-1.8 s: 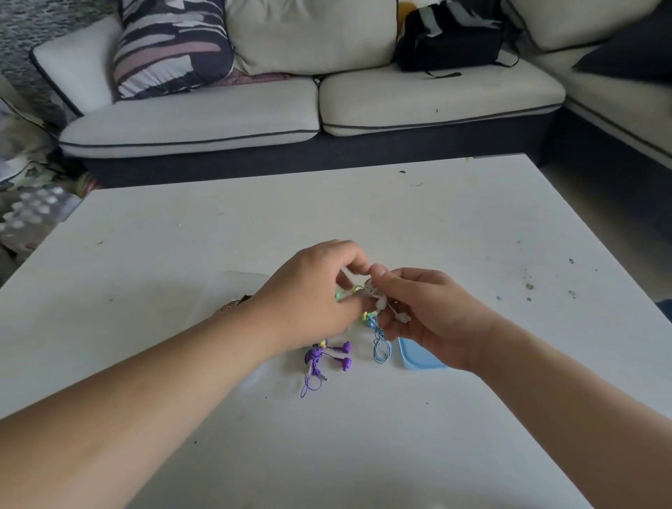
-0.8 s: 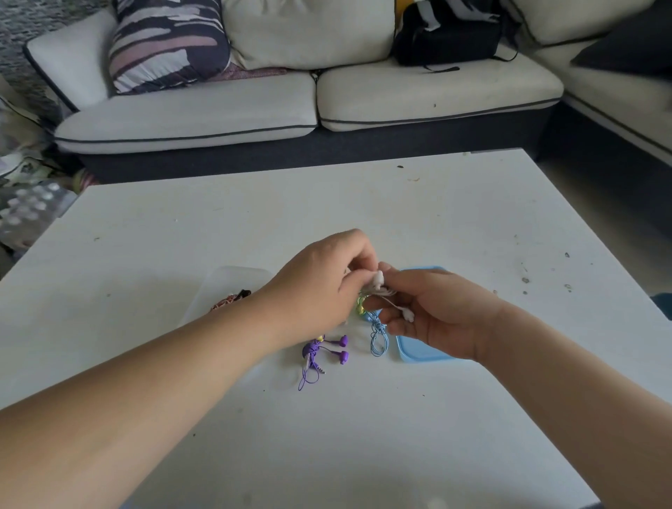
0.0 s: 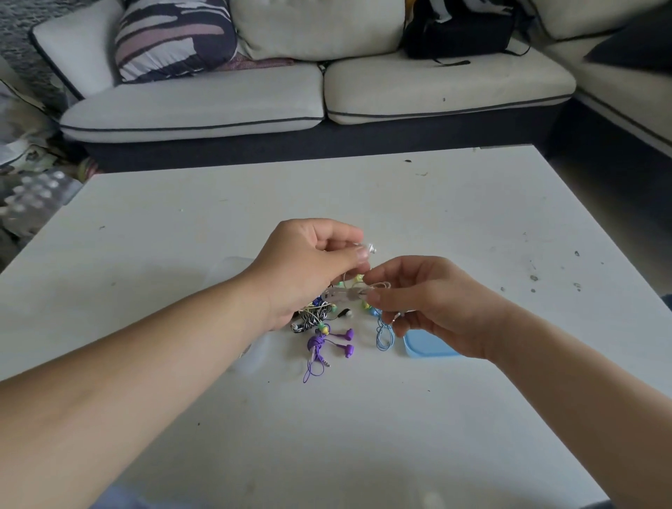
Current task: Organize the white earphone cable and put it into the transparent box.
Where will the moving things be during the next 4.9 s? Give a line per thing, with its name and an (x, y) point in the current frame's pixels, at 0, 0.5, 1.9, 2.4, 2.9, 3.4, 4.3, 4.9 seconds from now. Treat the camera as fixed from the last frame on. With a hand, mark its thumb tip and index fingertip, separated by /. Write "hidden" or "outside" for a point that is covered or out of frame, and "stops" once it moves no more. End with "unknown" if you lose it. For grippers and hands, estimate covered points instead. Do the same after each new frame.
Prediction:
white earphones: (349, 283) (375, 269) (409, 285) (389, 286) (369, 282) (363, 290) (360, 289) (373, 270)
left hand: (367, 253)/(365, 238) (377, 251)/(377, 248) (413, 269)/(421, 261) (391, 271)/(401, 266) (369, 267)/(377, 260) (364, 276)/(370, 271) (362, 272)/(367, 265) (384, 250)/(385, 240)
right hand: (369, 305)/(365, 290) (379, 306)/(363, 280) (479, 293)/(469, 298) (423, 290)/(429, 298) (444, 284)/(435, 289) (425, 290)/(424, 296) (418, 273)/(413, 276) (416, 262)/(417, 249)

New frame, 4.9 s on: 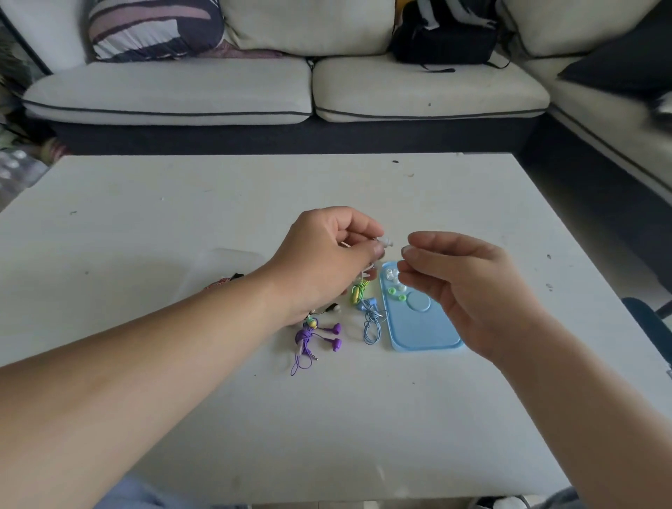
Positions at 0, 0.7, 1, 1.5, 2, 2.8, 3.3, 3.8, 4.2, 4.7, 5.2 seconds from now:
translucent white ear tip: (405, 250) (391, 236) (389, 237) (388, 239) (391, 236) (392, 237) (390, 240) (372, 232) hidden hidden hidden
left hand: (379, 245)/(380, 235) (373, 238)/(377, 233) (374, 240)/(378, 235) (376, 239)/(383, 236) (376, 235)/(382, 234) (381, 237)/(385, 235) (380, 240)/(385, 238) (361, 233)/(375, 224) (349, 252)/(382, 249) (380, 246)/(380, 257) (368, 252)/(366, 264)
right hand: (410, 258)/(410, 246) (392, 245)/(390, 242) (393, 248)/(385, 245) (394, 249)/(388, 249) (393, 246)/(388, 251) (401, 241)/(394, 245) (402, 244)/(382, 247) (383, 274)/(366, 275) (391, 257)/(383, 255) (427, 256)/(421, 260) (417, 267)/(413, 274)

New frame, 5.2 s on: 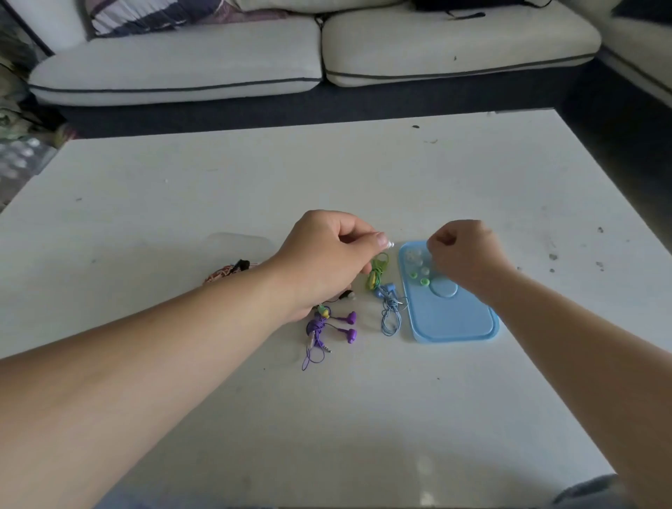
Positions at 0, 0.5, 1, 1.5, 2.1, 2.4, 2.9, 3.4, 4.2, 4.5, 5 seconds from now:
white earphones: (382, 250) (389, 257) (386, 252) (387, 238) (390, 243) (393, 248) (388, 245) (386, 238) (388, 233) (383, 228) (382, 234)
translucent white ear tip: hidden hidden (420, 256) (401, 235) (404, 236) (407, 244) (403, 238) (398, 227) (405, 219) (395, 214) (395, 215)
left hand: (384, 233)/(382, 247) (392, 244)/(391, 254) (383, 239)/(386, 250) (381, 223)/(388, 233) (389, 228)/(396, 238) (394, 233)/(398, 246) (387, 227)/(394, 239) (385, 220)/(392, 232) (388, 212)/(392, 224) (382, 204)/(392, 216) (382, 205)/(393, 216)
right hand: (442, 247)/(437, 256) (433, 271)/(433, 276) (432, 259)/(429, 263) (409, 251)/(396, 236) (415, 246)/(395, 240) (415, 250)/(398, 246) (414, 247)/(393, 239) (413, 230)/(399, 232) (406, 226)/(399, 236) (398, 226)/(390, 229) (410, 211)/(383, 222)

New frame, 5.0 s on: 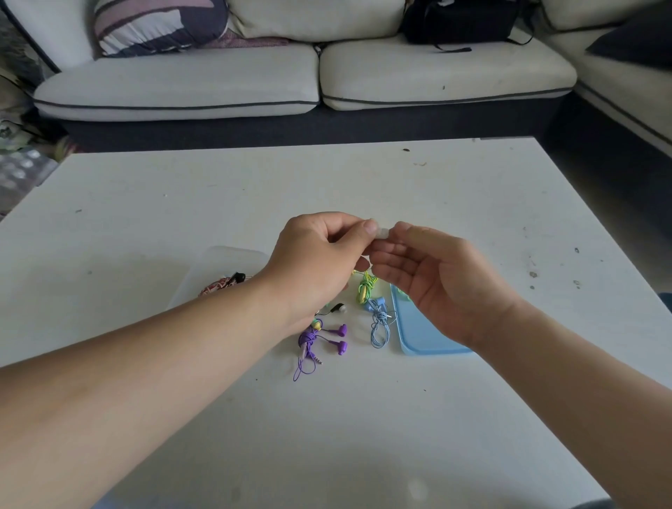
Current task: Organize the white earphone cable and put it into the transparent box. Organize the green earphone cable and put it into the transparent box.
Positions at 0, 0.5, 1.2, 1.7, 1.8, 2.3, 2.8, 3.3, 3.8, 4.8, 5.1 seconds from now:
white earphones: (371, 250) (339, 273) (228, 298) (227, 319) (240, 312) hidden hidden hidden hidden hidden hidden
green earphones: (365, 288) (365, 288) (365, 288) (365, 288) (365, 288) (365, 288) (375, 279) (352, 250) (347, 294) (333, 299) (331, 298)
left hand: (371, 223)/(381, 234) (357, 232)/(363, 247) (238, 292)/(233, 290) (211, 327)/(226, 315) (217, 329)/(228, 322) (282, 277)/(302, 277) (373, 285)/(370, 272) (350, 236)/(356, 243) (375, 268)/(380, 288) (346, 243)/(363, 241) (351, 246)/(358, 241)
right hand: (396, 229)/(372, 239) (363, 247)/(354, 249) (236, 297)/(241, 301) (267, 294)/(266, 298) (279, 290)/(277, 295) (379, 265)/(372, 258) (413, 286)/(388, 279) (372, 286)/(373, 236) (370, 297)/(350, 299) (390, 277)/(375, 247) (389, 268)/(384, 251)

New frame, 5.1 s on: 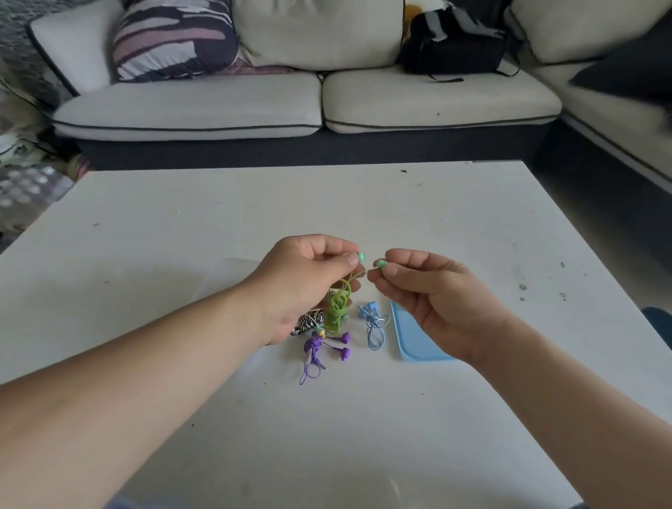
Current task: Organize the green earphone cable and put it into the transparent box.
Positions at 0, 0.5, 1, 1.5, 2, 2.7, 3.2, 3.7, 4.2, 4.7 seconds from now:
green earphones: (337, 304) (351, 317) (392, 316) (393, 334) (375, 329) (340, 322) (340, 320) (347, 313) (351, 318) (374, 334)
green ear tip: (454, 310) (454, 310) (454, 310) (457, 308) (435, 293) (390, 264) (386, 265) (384, 257) (391, 262) (415, 281)
left hand: (355, 258)/(361, 253) (382, 257)/(391, 253) (415, 264)/(424, 262) (418, 285)/(425, 285) (397, 280)/(404, 277) (373, 268)/(380, 263) (369, 260)/(378, 261) (370, 253)/(379, 254) (376, 260)/(385, 260) (401, 281)/(406, 278)
right hand: (389, 277)/(385, 262) (389, 284)/(392, 268) (481, 273)/(478, 262) (472, 312)/(465, 318) (449, 303)/(450, 311) (396, 273)/(388, 275) (392, 275)/(388, 278) (393, 271)/(384, 271) (399, 268)/(388, 270) (467, 284)/(457, 289)

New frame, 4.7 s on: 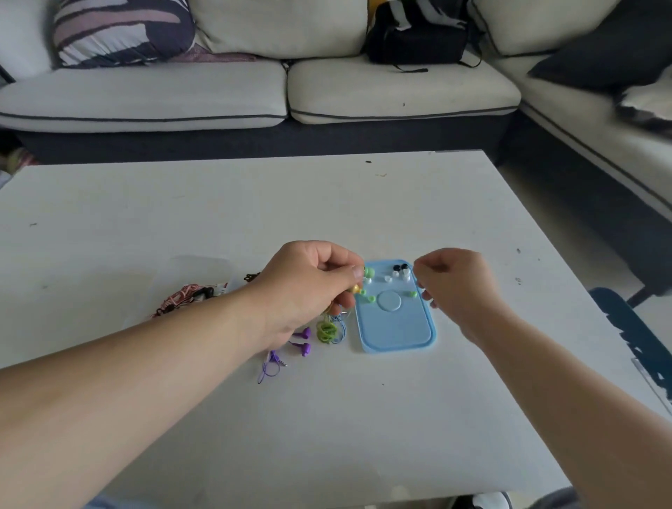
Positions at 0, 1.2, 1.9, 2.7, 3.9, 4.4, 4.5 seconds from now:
green earphones: (328, 329) (322, 310) (324, 313) (319, 323) (154, 328) (182, 339) (187, 340)
green ear tip: (412, 294) (359, 263) (359, 263) (351, 278) hidden hidden hidden
left hand: (356, 273)/(361, 270) (337, 271)/(334, 257) (340, 269)/(343, 263) (337, 280)/(342, 276) (169, 292)/(170, 287) (157, 339)/(176, 332) (159, 339)/(178, 341)
right hand: (425, 273)/(416, 278) (366, 274)/(357, 261) (369, 270)/(354, 263) (360, 285)/(352, 285) (209, 306)/(197, 305) (221, 315)/(212, 321) (229, 313)/(218, 319)

